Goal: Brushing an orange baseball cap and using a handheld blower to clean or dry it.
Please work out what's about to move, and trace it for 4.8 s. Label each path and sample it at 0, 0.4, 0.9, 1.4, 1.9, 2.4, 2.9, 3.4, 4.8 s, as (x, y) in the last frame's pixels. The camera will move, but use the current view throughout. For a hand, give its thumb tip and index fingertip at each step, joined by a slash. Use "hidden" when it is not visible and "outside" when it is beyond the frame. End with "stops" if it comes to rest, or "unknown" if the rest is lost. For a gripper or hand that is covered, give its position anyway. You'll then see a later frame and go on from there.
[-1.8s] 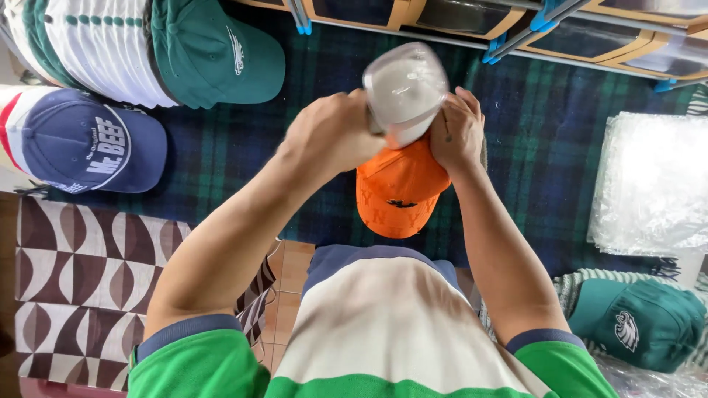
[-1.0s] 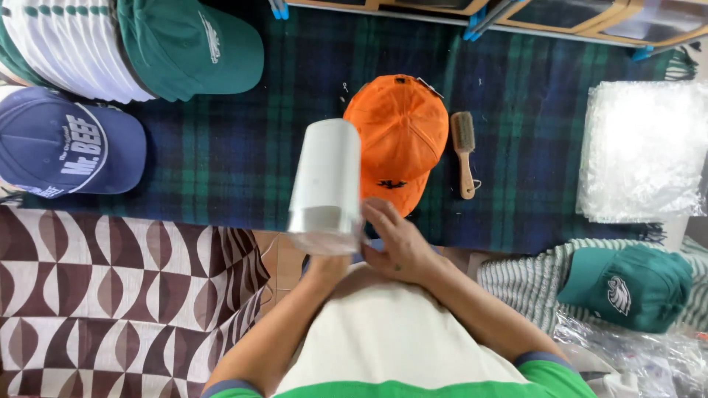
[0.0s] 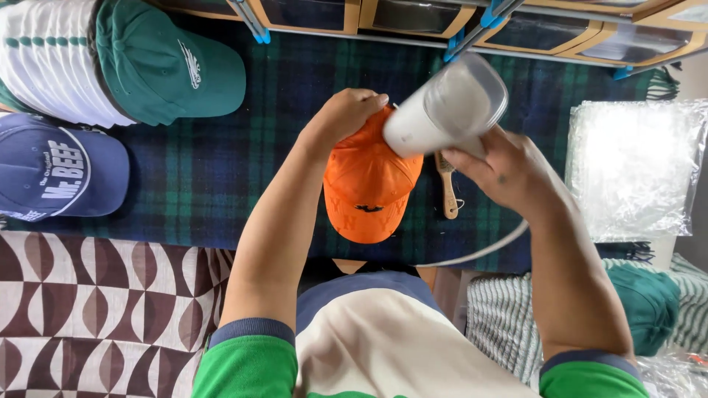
white handheld steamer: (445, 111) (426, 94) (415, 90) (443, 104) (476, 161) (465, 141) (456, 84) (463, 137) (470, 183)
black and white hang tag: hidden hidden hidden hidden (414, 103) (387, 146) (390, 149) (391, 143) (397, 97)
left hand: (389, 98)/(389, 106) (383, 99)/(385, 103) (370, 109)/(370, 110) (380, 98)/(376, 112) (414, 113)/(412, 81) (376, 151)/(382, 149) (370, 163)/(389, 153) (376, 153)/(389, 145) (388, 91)/(373, 54)
right hand: (440, 154)/(458, 141) (427, 141)/(444, 119) (416, 136)/(435, 108) (430, 149)/(444, 129) (475, 194)/(488, 220) (480, 152)/(468, 167) (470, 96)/(463, 104) (478, 149)/(469, 162) (475, 201)/(464, 205)

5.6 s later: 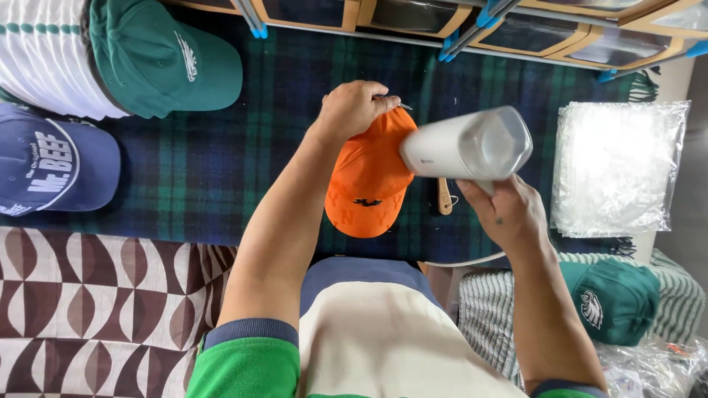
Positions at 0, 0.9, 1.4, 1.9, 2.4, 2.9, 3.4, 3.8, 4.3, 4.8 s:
white handheld steamer: (465, 148) (473, 140) (425, 225) (421, 225) (435, 227) (434, 222) (438, 221) (434, 230) (437, 200) (464, 180)
left hand: (396, 97)/(387, 93) (389, 95)/(382, 111) (332, 120)/(331, 109) (330, 192)/(333, 188) stops
right hand: (458, 182)/(483, 180) (480, 157)/(470, 162) (421, 243)/(423, 251) (409, 253)/(424, 253) (422, 248)/(425, 243) (415, 234)/(424, 222) (423, 241)/(420, 233) (419, 243)/(420, 238) (418, 218)/(438, 213) (461, 192)/(458, 202)

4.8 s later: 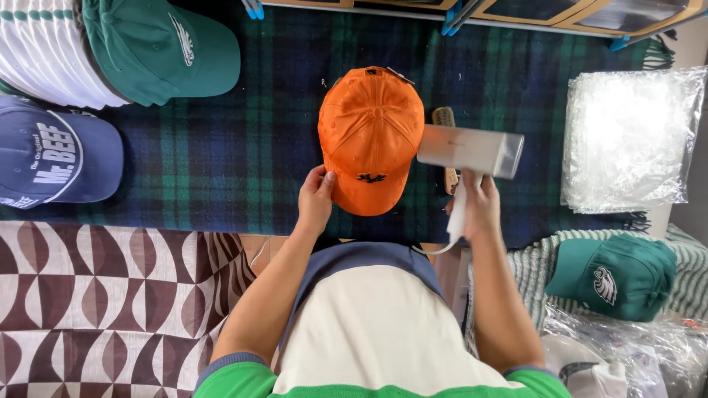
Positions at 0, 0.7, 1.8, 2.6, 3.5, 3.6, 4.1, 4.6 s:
white handheld steamer: (470, 154) (311, 184) (318, 205) (278, 154) (315, 200) (317, 206) (345, 188) (317, 209)
left hand: (331, 170)/(333, 166) (326, 217)/(321, 204) (328, 213)/(318, 193) (295, 181)/(293, 178) (331, 218)/(305, 187) (334, 214)/(309, 186) (340, 222)/(325, 197) (337, 212)/(315, 193)
right hand: (468, 166)/(465, 177) (385, 114)/(379, 99) (372, 78)/(367, 66) stops

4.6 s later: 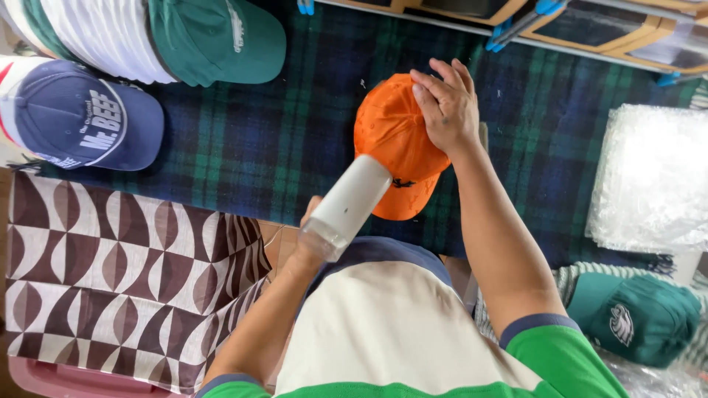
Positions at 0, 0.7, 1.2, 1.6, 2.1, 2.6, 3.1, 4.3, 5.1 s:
white handheld steamer: (346, 207) (311, 142) (388, 116) (377, 78) (414, 64) (429, 51) (417, 56) (310, 105) (356, 63)
left hand: (365, 213)/(345, 191) (321, 165)/(316, 173) (360, 151)/(345, 114) (360, 122)/(340, 88) (393, 110)/(364, 87) (400, 96)/(373, 75) (398, 102)/(367, 79) (303, 132)/(305, 125) (381, 101)/(364, 110)
right hand: (419, 86)/(414, 74) (424, 82)/(420, 74) (422, 81)/(419, 72) (424, 79)/(420, 70) (446, 86)/(434, 75) (447, 88)/(439, 80) (448, 84)/(439, 83) (446, 84)/(440, 79) (425, 124)/(436, 102)

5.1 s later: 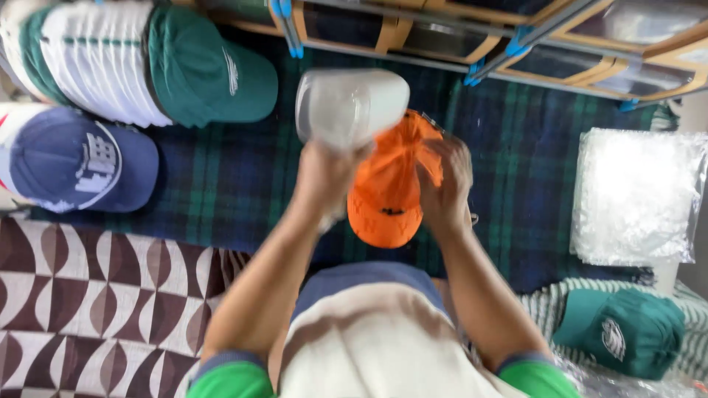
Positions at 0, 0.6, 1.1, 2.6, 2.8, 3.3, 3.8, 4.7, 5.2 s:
white handheld steamer: (350, 109) (534, 164) (443, 108) (418, 106) (417, 112) (518, 151) (506, 167) (476, 99) (494, 180)
black and white hang tag: hidden (440, 122) hidden hidden hidden hidden (447, 114) (428, 158) (428, 155)
left hand: (374, 143)/(359, 151) (375, 205)/(351, 193) (365, 219)/(358, 210) (399, 187)/(361, 153) (399, 190)/(359, 155) (462, 124)/(424, 121) (433, 134)/(442, 85) (416, 182)/(435, 169) (418, 179)/(430, 160)
right hand: (415, 162)/(424, 142) (526, 211)/(530, 239) (461, 160)/(458, 119) (444, 145)/(444, 116) (444, 152)/(446, 122) (530, 186)/(527, 191) (518, 191)/(513, 199) (502, 112)/(490, 119) (504, 201)/(490, 202)

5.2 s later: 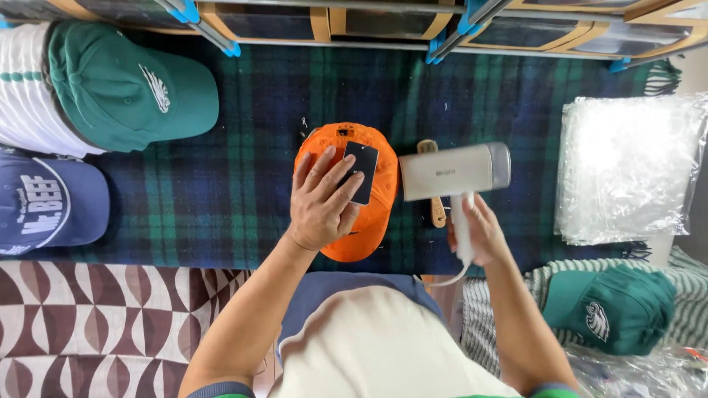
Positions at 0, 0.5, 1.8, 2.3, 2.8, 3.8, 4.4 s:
white handheld steamer: (455, 174) (441, 147) (447, 198) (430, 176) (430, 203) (461, 188) (404, 265)
black and white hang tag: (360, 172) (358, 173) (370, 120) (374, 136) stops
left hand: (355, 198)/(365, 175) (350, 196)/(363, 174) (344, 123)/(351, 122) (349, 142)/(356, 123) (354, 134)/(359, 118) (336, 126)/(338, 115) (314, 225)/(324, 223)
right hand: (466, 198)/(453, 197) (459, 165)/(449, 177) (454, 220)/(444, 222) (430, 227)/(445, 217) (424, 248)/(441, 231) (455, 218)/(450, 213) (408, 291)/(421, 286)

